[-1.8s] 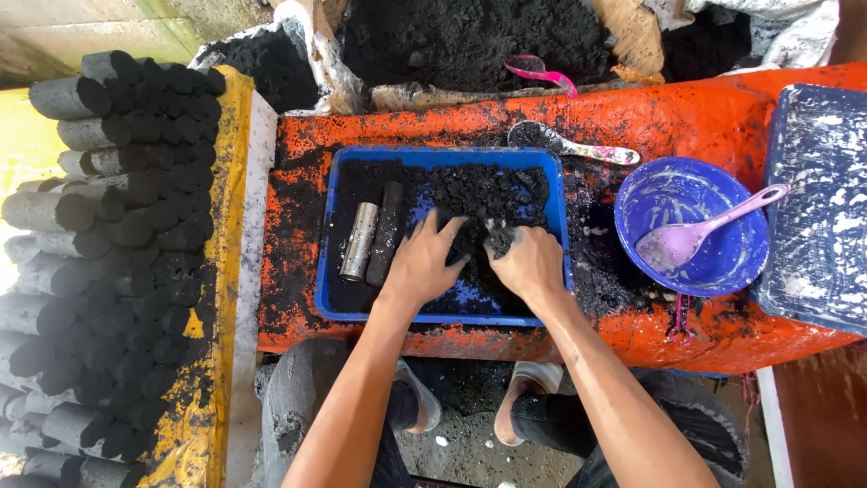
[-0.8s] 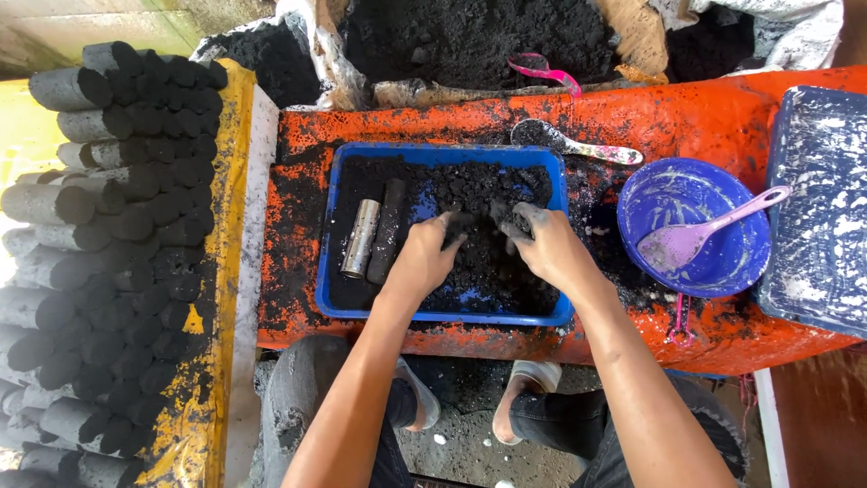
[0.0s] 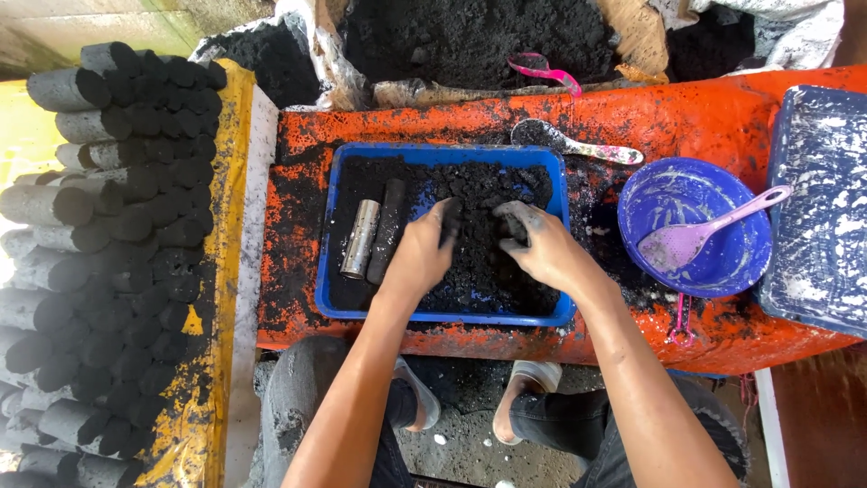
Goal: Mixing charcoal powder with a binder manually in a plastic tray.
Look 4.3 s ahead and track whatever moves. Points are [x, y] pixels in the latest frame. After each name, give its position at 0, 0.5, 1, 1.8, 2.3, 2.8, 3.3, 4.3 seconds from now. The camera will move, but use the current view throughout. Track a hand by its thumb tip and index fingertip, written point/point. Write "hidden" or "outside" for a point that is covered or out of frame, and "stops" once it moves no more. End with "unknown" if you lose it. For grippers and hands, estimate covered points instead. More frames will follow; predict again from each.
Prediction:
left hand: [457, 233]/[452, 204] [459, 242]/[452, 211] [462, 266]/[468, 237] [471, 258]/[476, 225] [468, 254]/[473, 235] [468, 262]/[467, 216] [455, 249]/[451, 225] [467, 263]/[462, 223]
right hand: [501, 238]/[497, 216] [509, 236]/[504, 212] [505, 237]/[504, 233] [512, 232]/[508, 222] [514, 238]/[512, 220] [512, 265]/[500, 213] [512, 242]/[506, 233] [495, 281]/[493, 233]

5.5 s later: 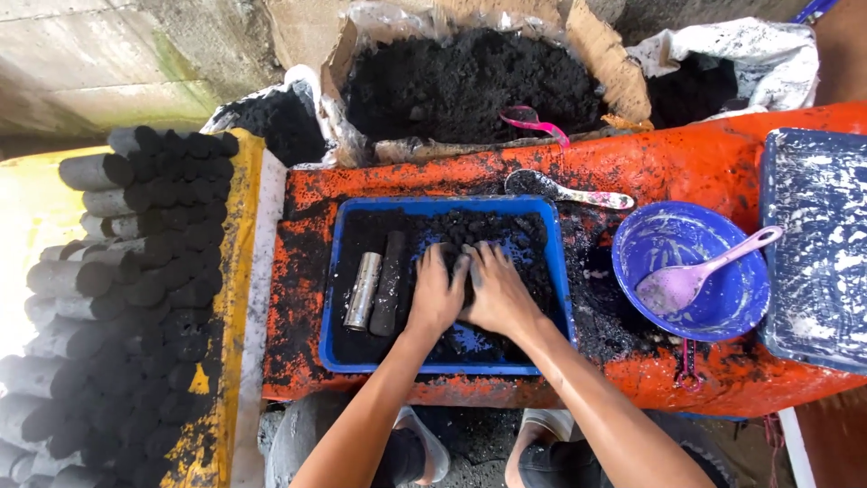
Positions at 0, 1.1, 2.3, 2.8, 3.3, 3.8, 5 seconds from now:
black cylindrical rod: [389, 282] [389, 282] [389, 282] [392, 253] [395, 248] [398, 250] [387, 282]
black charcoal mixture: [467, 264] [473, 257] [485, 264] [475, 283] [472, 284] [478, 280] [479, 276]
left hand: [466, 257]/[454, 248] [450, 221]/[450, 228] [491, 269]/[486, 254] [395, 324]/[398, 257] [390, 306]/[390, 250] [395, 301]/[395, 248] [356, 337]/[323, 310]
right hand: [444, 314]/[459, 254] [464, 258]/[467, 246] [483, 240]/[489, 225] [428, 341]/[412, 322] [387, 357]/[385, 357] [414, 358]/[394, 348] [450, 331]/[437, 311]

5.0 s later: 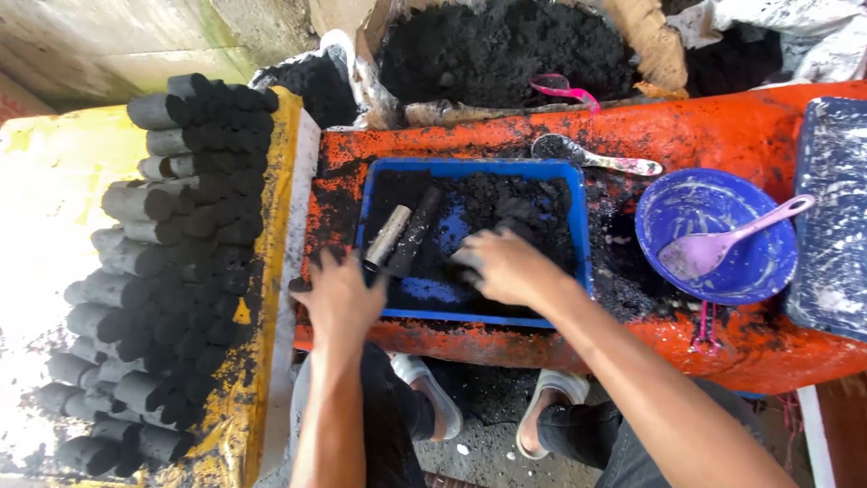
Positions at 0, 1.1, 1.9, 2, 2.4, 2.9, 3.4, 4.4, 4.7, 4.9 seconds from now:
shiny metal tube: [387, 236] [411, 213] [318, 233] [324, 242] stops
black cylindrical rod: [416, 232] [435, 208] [339, 229] [344, 240] [343, 245] stops
black charcoal mixture: [504, 230] [508, 233] [499, 234] [500, 234] [502, 235] [502, 237] [505, 238] [522, 229] [498, 231] [498, 223]
left hand: [386, 280]/[356, 255] [447, 229]/[408, 229] [344, 262]/[303, 236] [346, 265]/[309, 236] [374, 226]/[355, 210] [504, 256]/[502, 220] [462, 248]/[441, 203] [523, 221]/[511, 185] [496, 218]/[465, 198] [501, 214]/[482, 192]
right hand: [473, 281]/[462, 263] [449, 293]/[447, 277] [375, 289]/[371, 229] [379, 283]/[373, 232] [426, 258]/[415, 234] [509, 211]/[504, 202] [532, 239]/[537, 215] [526, 279]/[534, 208] [478, 283]/[495, 192] [471, 269]/[490, 193]

